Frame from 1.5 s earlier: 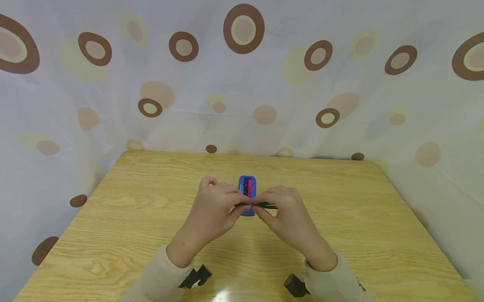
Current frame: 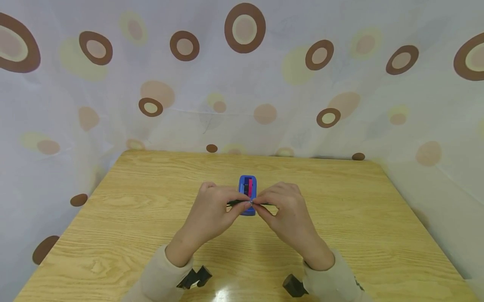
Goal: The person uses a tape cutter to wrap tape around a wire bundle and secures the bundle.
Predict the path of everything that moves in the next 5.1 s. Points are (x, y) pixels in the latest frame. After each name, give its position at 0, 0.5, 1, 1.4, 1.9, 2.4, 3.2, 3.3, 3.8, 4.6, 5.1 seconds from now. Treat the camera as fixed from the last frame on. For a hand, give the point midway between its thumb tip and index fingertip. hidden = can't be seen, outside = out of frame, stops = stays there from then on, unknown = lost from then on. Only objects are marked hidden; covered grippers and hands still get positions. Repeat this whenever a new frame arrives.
green wire bundle: (252, 202) (250, 201) (250, 201) (252, 201) (251, 201) (250, 204) (250, 220) (249, 222) (248, 234) (245, 254) (243, 261)
left hand: (256, 202) (254, 200) (254, 200) (255, 201) (253, 201) (250, 204) (247, 218) (247, 221) (245, 232) (241, 250) (239, 260)
right hand: (257, 204) (256, 203) (255, 202) (258, 201) (258, 202) (259, 205) (262, 221) (263, 223) (261, 234) (259, 252) (257, 259)

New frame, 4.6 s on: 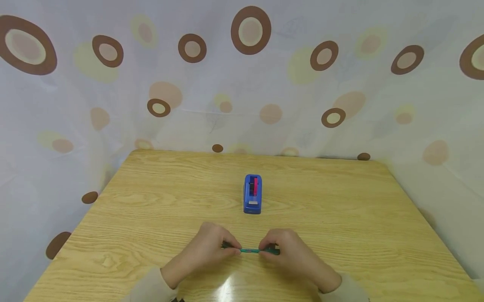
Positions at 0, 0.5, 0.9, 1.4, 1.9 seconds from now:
left hand: (246, 247) (245, 256) stops

